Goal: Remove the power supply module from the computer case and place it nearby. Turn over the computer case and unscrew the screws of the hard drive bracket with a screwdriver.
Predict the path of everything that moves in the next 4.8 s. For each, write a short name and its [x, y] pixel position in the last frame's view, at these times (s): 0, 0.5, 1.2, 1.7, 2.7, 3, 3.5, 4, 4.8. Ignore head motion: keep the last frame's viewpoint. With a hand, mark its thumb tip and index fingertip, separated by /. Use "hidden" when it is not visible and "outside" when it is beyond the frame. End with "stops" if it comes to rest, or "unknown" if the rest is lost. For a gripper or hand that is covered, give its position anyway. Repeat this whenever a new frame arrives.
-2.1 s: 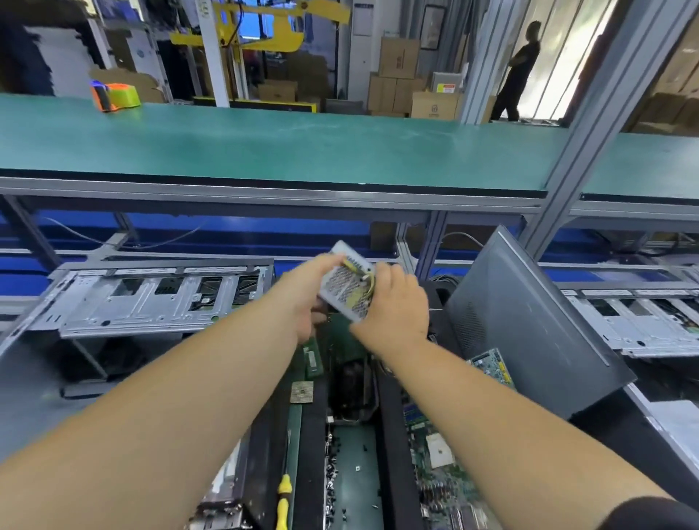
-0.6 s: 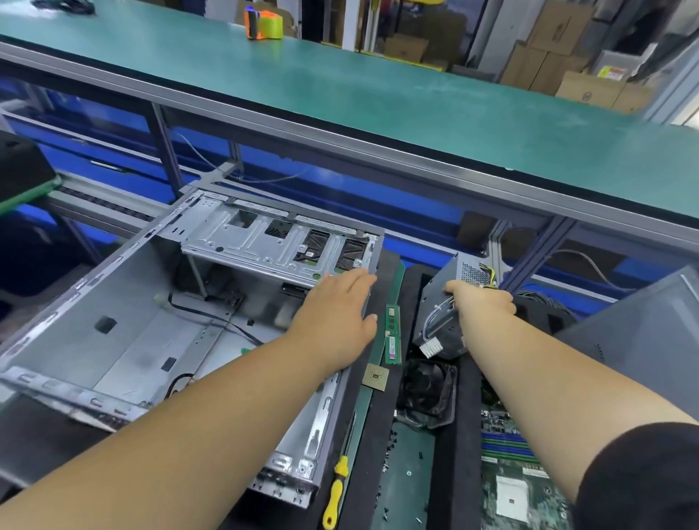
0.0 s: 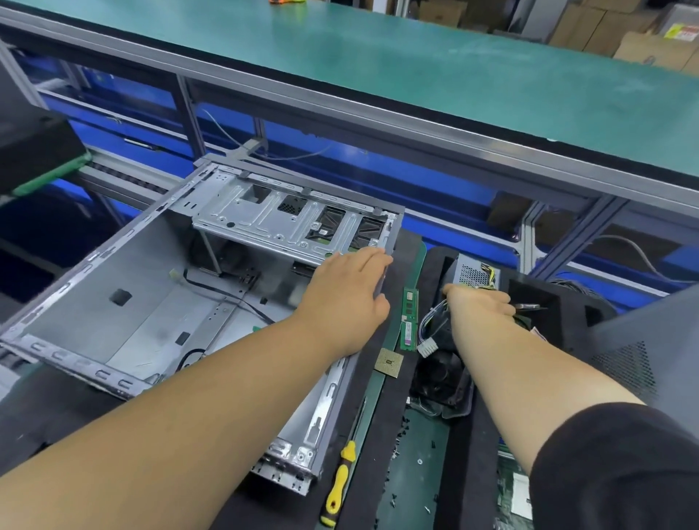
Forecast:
grey metal power supply with wires: [467, 284] [472, 298] [465, 300] stops
open computer case: [213, 301] [213, 301] [213, 301] [213, 301] [89, 366] [57, 380] outside [126, 355] [149, 345]
yellow and black screwdriver: [346, 461] [346, 461] [346, 461] [357, 486] [340, 349] [314, 350] [229, 368] [350, 280] [323, 329]
left hand: [381, 290]/[389, 252] [383, 299]/[390, 261] [243, 330]/[261, 321] [104, 306]/[126, 304] [146, 362]/[124, 385] [129, 356]/[96, 376] [77, 310]/[67, 327] [147, 372]/[86, 320] [97, 320]/[124, 259]
right hand: [441, 287]/[491, 309] [474, 304]/[516, 300] [341, 424]/[357, 415] [373, 447]/[380, 428] [328, 370]/[341, 322] [302, 382]/[316, 352] [212, 393]/[236, 374] [347, 325]/[350, 266] [312, 366]/[324, 320]

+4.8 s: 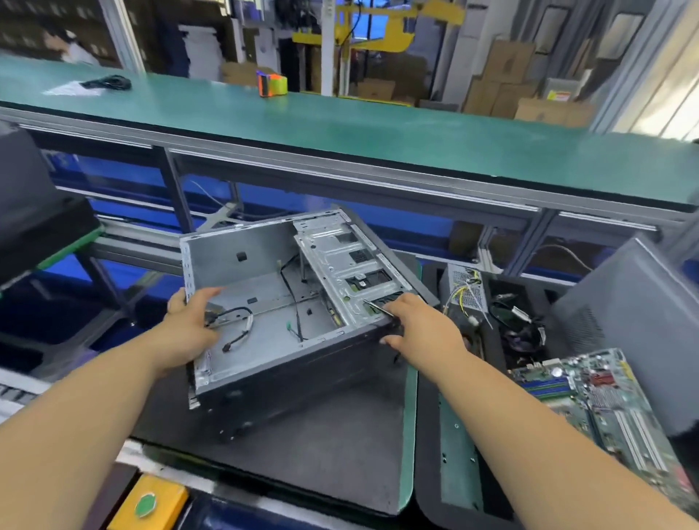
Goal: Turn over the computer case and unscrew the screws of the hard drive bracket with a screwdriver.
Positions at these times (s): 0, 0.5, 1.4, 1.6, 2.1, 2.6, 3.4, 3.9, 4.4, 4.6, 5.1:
open computer case: [300, 317] [298, 306] [303, 303] [303, 306] [306, 307] [289, 306] [283, 306] [310, 311] [315, 314] stops
yellow and black screwdriver: [383, 311] [360, 330] [394, 302] [404, 312] [386, 325] [332, 340] [361, 299] [380, 301] [371, 322] [366, 326] [337, 347]
left hand: [209, 334]/[221, 287] [211, 298]/[242, 256] [325, 329]/[318, 312] [327, 322]/[307, 304] [305, 326]/[306, 314] [249, 323]/[268, 308] [237, 335]/[193, 289] [242, 343]/[196, 311] [233, 325]/[211, 287] [234, 316]/[226, 277] [236, 301]/[235, 266]
right hand: [381, 338]/[381, 307] [355, 356]/[369, 340] [431, 312]/[394, 300] [438, 323]/[394, 307] [416, 345]/[394, 326] [355, 367]/[344, 342] [369, 338]/[364, 284] [384, 337]/[383, 301] [363, 359]/[378, 326] [359, 360]/[375, 331] [334, 380]/[361, 362]

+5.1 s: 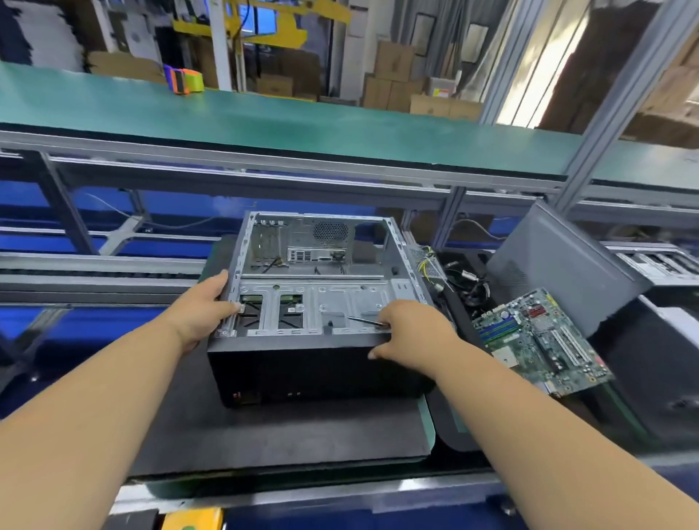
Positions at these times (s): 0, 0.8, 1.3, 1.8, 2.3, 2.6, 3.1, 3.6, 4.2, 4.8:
yellow and black screwdriver: [369, 322] [347, 283] [343, 243] [319, 242] [322, 242] [319, 243] [304, 239] stops
left hand: [239, 307]/[224, 273] [320, 274]/[325, 282] [312, 275]/[317, 276] [312, 291]/[303, 273] [308, 291]/[303, 282] [308, 290]/[302, 281] [308, 289]/[299, 282] [305, 288]/[297, 284] stops
right hand: [367, 353]/[386, 333] [362, 285]/[330, 281] [342, 226]/[345, 228] [316, 224]/[319, 216] [320, 223]/[323, 213] [314, 227]/[318, 212] [299, 230]/[293, 209] [288, 227]/[286, 203] [286, 218]/[298, 210] [303, 216]/[293, 213]

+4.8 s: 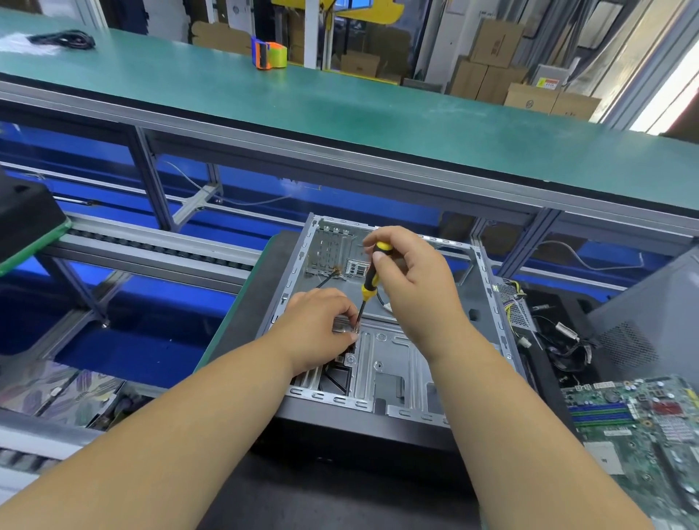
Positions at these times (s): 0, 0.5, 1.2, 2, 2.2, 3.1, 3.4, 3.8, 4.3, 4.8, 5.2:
right hand: [375, 252]/[363, 247] [366, 249]/[375, 251] [367, 260]/[371, 257] [362, 269]/[370, 263] [339, 257]/[378, 263] [370, 265]/[366, 261] [344, 245]/[386, 261] [371, 257]/[377, 262] [365, 256]/[369, 253] [346, 249]/[375, 254] [367, 258]/[379, 256]

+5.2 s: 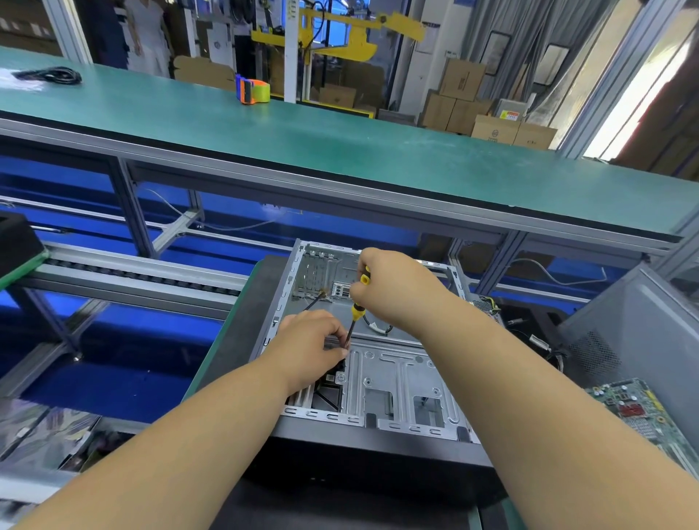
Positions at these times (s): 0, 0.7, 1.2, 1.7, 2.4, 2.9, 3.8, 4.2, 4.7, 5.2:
right hand: [354, 281]/[365, 279] [346, 286]/[351, 287] [351, 287]/[354, 282] [338, 275]/[359, 287] [335, 284]/[362, 288] [353, 287]/[360, 286] [349, 282]/[362, 282] [352, 275]/[360, 280] [358, 291]/[361, 283] [327, 279]/[357, 275]

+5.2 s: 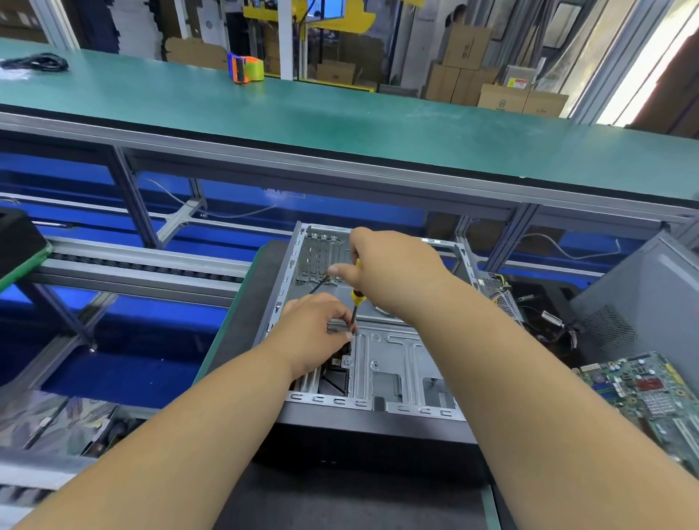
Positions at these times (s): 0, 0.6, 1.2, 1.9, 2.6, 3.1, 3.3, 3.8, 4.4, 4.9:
yellow and black screwdriver: [357, 293] [357, 289] [376, 289] [561, 284] [657, 332] [559, 307] [495, 298] [407, 309] [371, 316] [368, 319]
left hand: [353, 328]/[355, 326] [351, 328]/[357, 328] [358, 327]/[355, 325] [483, 317]/[493, 316] [586, 410]/[587, 408] [521, 363]/[532, 362] [446, 350]/[459, 348] [335, 354]/[352, 344] [336, 359]/[348, 356] [334, 361]/[350, 358]
right hand: [328, 261]/[360, 255] [354, 278]/[354, 265] [361, 270]/[384, 269] [596, 268]/[597, 278] [696, 326]/[672, 333] [580, 296]/[575, 306] [511, 283]/[510, 294] [409, 282]/[418, 302] [367, 294]/[388, 310] [362, 296]/[384, 307]

